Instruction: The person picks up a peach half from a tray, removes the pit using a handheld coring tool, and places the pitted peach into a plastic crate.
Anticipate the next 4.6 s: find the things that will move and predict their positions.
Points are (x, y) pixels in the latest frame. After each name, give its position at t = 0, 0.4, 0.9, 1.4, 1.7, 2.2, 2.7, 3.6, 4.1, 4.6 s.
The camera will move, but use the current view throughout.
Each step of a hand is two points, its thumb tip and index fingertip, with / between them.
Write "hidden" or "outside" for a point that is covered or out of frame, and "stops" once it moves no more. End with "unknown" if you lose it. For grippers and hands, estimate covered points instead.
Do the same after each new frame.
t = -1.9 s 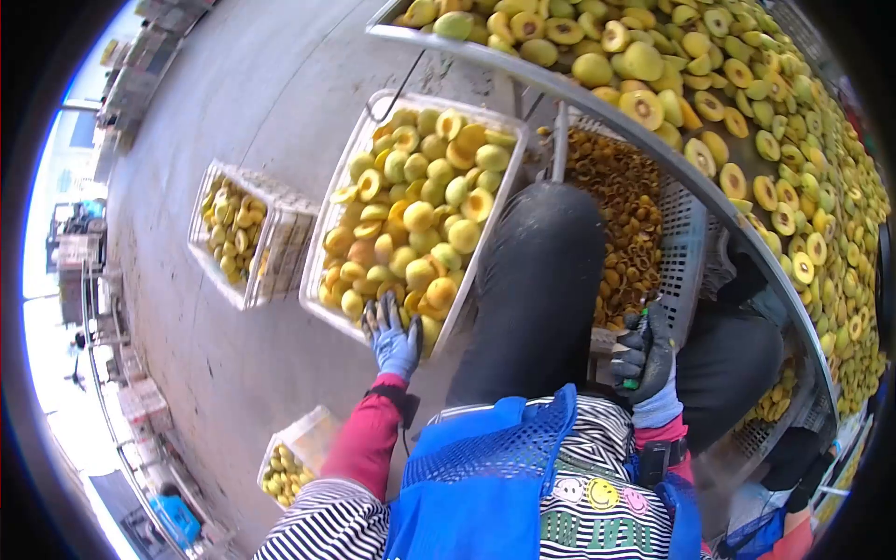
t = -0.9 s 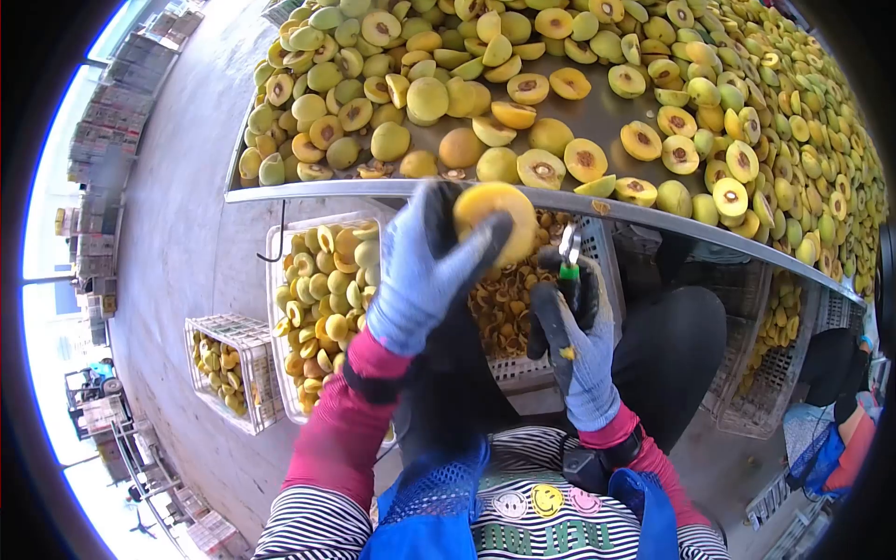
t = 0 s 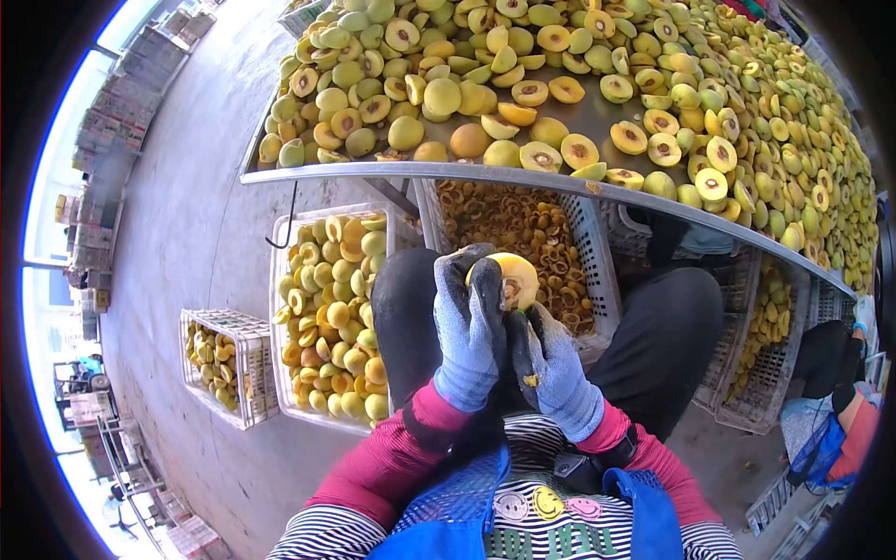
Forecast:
green-handled metal coring tool: (539, 298) (524, 332) (574, 314) (538, 316) (504, 319) (506, 319) (516, 299) (584, 270) (562, 250) (556, 274)
yellow peach half: (508, 281) (514, 287) (493, 292) (305, 395) hidden hidden hidden hidden hidden hidden
yellow-green peach half: (442, 97) (442, 97) (442, 97) (442, 97) (442, 97) (442, 97) (442, 97) (450, 90) (539, 214) (548, 254)
left hand: (484, 266)/(482, 256) (526, 279)/(524, 251) (472, 269)/(506, 273) (282, 392)/(293, 387) (358, 420)/(330, 413) (334, 378)/(312, 375) (339, 368)/(310, 369) (465, 91)/(450, 79) (531, 207)/(534, 193) (561, 244)/(559, 218)
right hand: (512, 342)/(517, 306) (539, 315)/(515, 363) (591, 303)/(580, 344) (558, 307)/(536, 331) (522, 309)/(497, 336) (513, 309)/(500, 335) (523, 300)/(502, 333) (583, 276)/(561, 285) (555, 270)/(560, 250) (565, 291)/(543, 288)

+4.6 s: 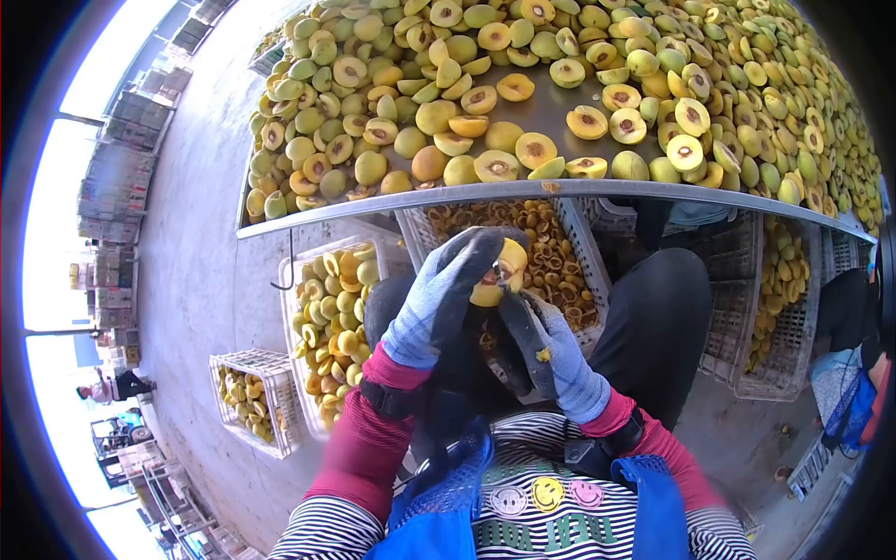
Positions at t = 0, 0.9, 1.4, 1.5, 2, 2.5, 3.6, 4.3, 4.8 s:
green-handled metal coring tool: (505, 290) (530, 323) (483, 333) (481, 335) (520, 287) (546, 280) (562, 268) (534, 311) (510, 327)
yellow-green peach half: (497, 270) (304, 421) hidden hidden hidden hidden hidden hidden hidden
yellow peach half: (435, 118) (435, 118) (435, 118) (435, 118) (435, 118) (435, 118) (483, 287) (487, 298) (484, 310)
left hand: (496, 264)/(496, 235) (283, 420)/(291, 414) (356, 417)/(336, 416) (375, 406)/(345, 410) (334, 211)/(328, 201) (426, 149)/(393, 133) (471, 269)/(471, 238) (492, 291)/(506, 284) (457, 283)/(482, 267)
right hand: (513, 307)/(498, 304) (549, 310)/(520, 340) (493, 327)/(484, 353) (487, 329)/(481, 356) (524, 288)/(506, 314) (545, 279)/(527, 301) (529, 293)/(541, 260) (510, 329)/(521, 307) (504, 345)/(518, 322)

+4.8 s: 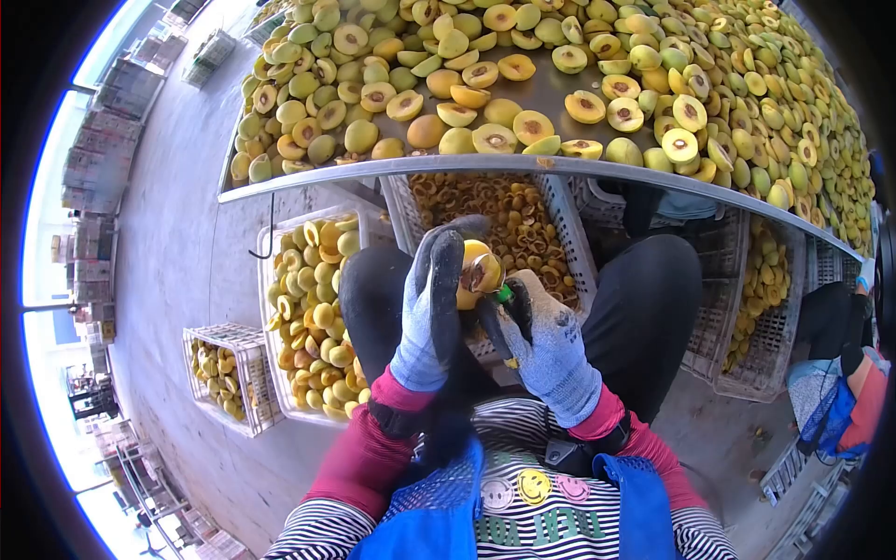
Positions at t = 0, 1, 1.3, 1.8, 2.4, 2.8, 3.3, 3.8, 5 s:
green-handled metal coring tool: (503, 293) (514, 314) (497, 322) (467, 344) (507, 309) (492, 320) (452, 311) (204, 451) (485, 234)
yellow peach half: (476, 273) (504, 285) (501, 293) (479, 308) (475, 308) (308, 371) hidden hidden hidden
yellow peach half: (405, 105) (405, 105) (405, 105) (405, 105) (405, 105) (405, 105) (405, 105) (405, 105) (466, 204)
left hand: (451, 241)/(476, 230) (500, 261)/(504, 258) (499, 269)/(515, 276) (477, 294)/(486, 288) (453, 281)/(473, 288) (291, 365)/(307, 352) (322, 412)/(305, 409) (305, 378)/(287, 385) (444, 185)/(452, 181)
right hand: (495, 311)/(511, 288) (499, 339)/(511, 301) (510, 319)/(485, 355) (484, 329)/(479, 363) (528, 301)/(519, 333) (511, 305)/(485, 328) (465, 296)/(443, 320) (216, 414)/(234, 402) (473, 247)/(482, 231)

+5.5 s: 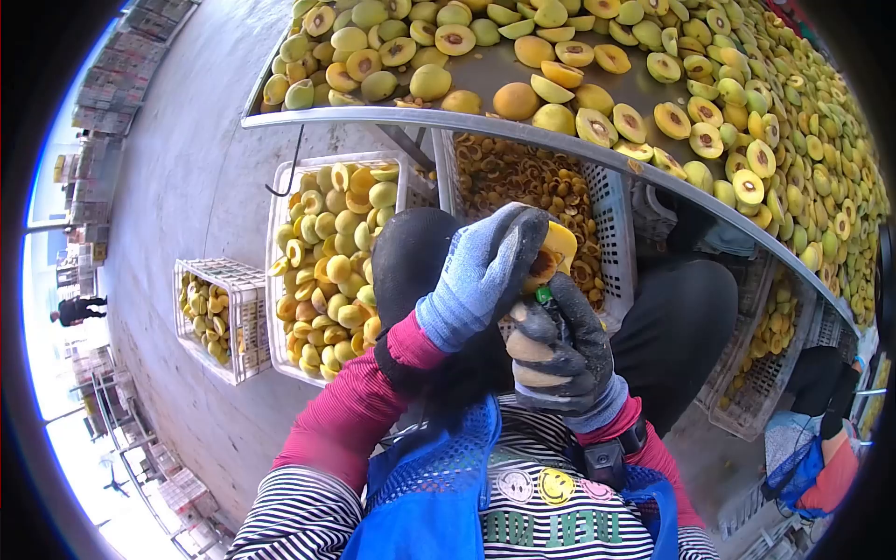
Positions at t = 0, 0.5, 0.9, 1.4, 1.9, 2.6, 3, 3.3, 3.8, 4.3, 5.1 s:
green-handled metal coring tool: (543, 294) (535, 294) (528, 288) (533, 293) (588, 301) (594, 247) (578, 230) (571, 265) (583, 284) (584, 293) (569, 324)
yellow peach half: (549, 255) (335, 306) hidden hidden hidden hidden hidden hidden hidden hidden hidden
yellow-green peach half: (430, 81) (430, 81) (430, 81) (430, 81) (430, 81) (497, 134) (561, 196) (565, 226) (570, 246) (576, 257) (559, 272)
left hand: (533, 226)/(537, 219) (336, 321)/(314, 300) (297, 357)/(276, 347) (299, 354)/(279, 344) (309, 347)/(292, 338) (484, 66)/(448, 67) (565, 186)/(562, 153) (552, 193)/(558, 184) (569, 228)/(565, 206) (573, 239)/(568, 217) (586, 281)/(593, 254)
right hand: (564, 276)/(546, 325) (556, 284)/(529, 307) (548, 281)/(522, 299) (544, 281)/(526, 302) (595, 291)/(573, 311) (600, 250)/(570, 266) (570, 255)/(570, 230) (546, 296)/(569, 256) (568, 302)/(580, 264) (571, 309)/(577, 275) (585, 308)/(564, 349)

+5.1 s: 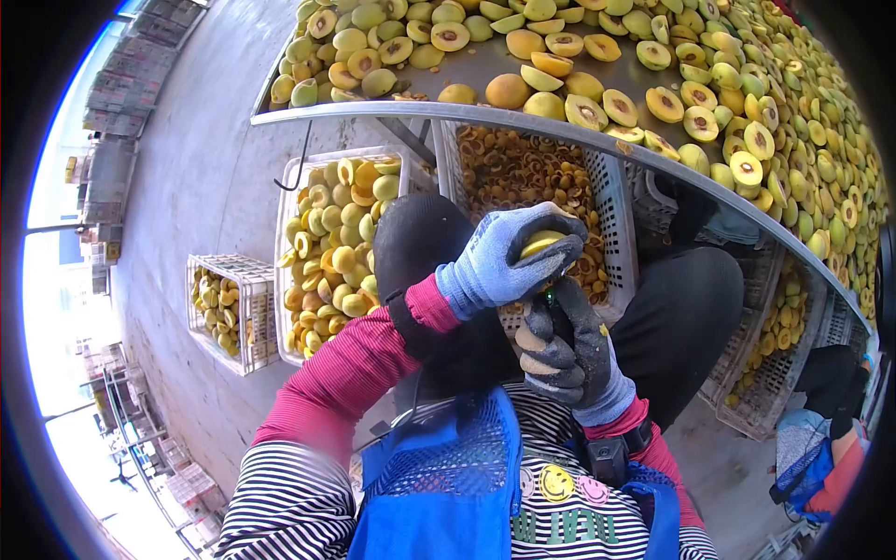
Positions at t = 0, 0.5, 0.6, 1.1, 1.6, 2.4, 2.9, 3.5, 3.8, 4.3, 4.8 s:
green-handled metal coring tool: (550, 297) (532, 316) (527, 324) (513, 334) (571, 315) (553, 302) (519, 287) (550, 261) (560, 234) (672, 197) (619, 243)
yellow-green peach half: (543, 248) (538, 275) (527, 275) (518, 280) (539, 280) hidden hidden hidden hidden hidden hidden
orange-yellow peach half: (552, 63) (552, 63) (552, 63) (552, 63) (552, 63) (552, 63) (552, 63) (552, 63) (554, 66) (579, 146) (552, 223)
left hand: (568, 254)/(576, 229) (553, 267)/(565, 261) (552, 273)/(560, 263) (537, 283)/(545, 270) (523, 235)/(539, 241) (318, 325)/(316, 318) (309, 326)/(283, 323) (297, 258)/(287, 257) (528, 41)/(500, 45) (624, 108)/(603, 95) (587, 197)/(582, 185)
right hand: (569, 282)/(544, 320) (550, 301)/(530, 344) (545, 306)/(527, 350) (537, 315)/(513, 356) (586, 305)/(568, 344) (569, 285)/(544, 299) (536, 275)/(513, 291) (557, 254)/(530, 275) (559, 246)/(542, 247) (646, 198)/(638, 193) (606, 241)/(618, 229)

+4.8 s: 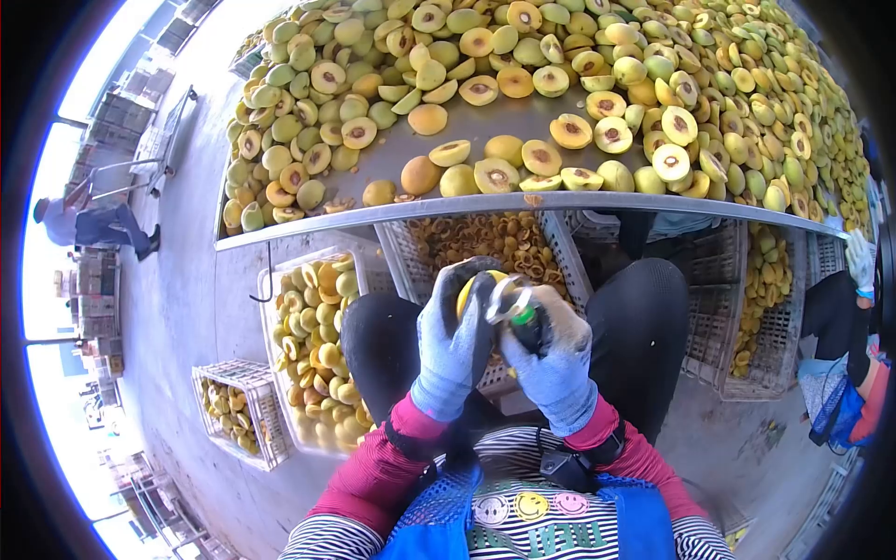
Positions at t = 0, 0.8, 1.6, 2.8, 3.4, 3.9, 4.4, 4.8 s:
green-handled metal coring tool: (524, 315) (499, 351) (478, 341) (451, 354) (446, 350) (484, 318) (491, 310) hidden
orange-yellow peach half: (483, 294) (489, 310) (358, 360) hidden hidden hidden hidden hidden
orange peach half: (427, 119) (427, 119) (427, 119) (427, 119) (427, 119) (427, 119) (449, 125) hidden
left hand: (484, 282)/(483, 267) (461, 311)/(468, 282) (322, 375)/(321, 360) (280, 354)/(273, 349) (300, 344)/(278, 339) (269, 299)/(261, 294) (459, 120)/(428, 103) (432, 134)/(417, 114)
right hand: (511, 316)/(518, 303) (489, 373)/(490, 350) (497, 330)/(472, 358) (452, 333)/(447, 353) (451, 334)/(448, 355) (485, 316)/(476, 343) (496, 334)/(496, 321) (262, 217)/(285, 184)

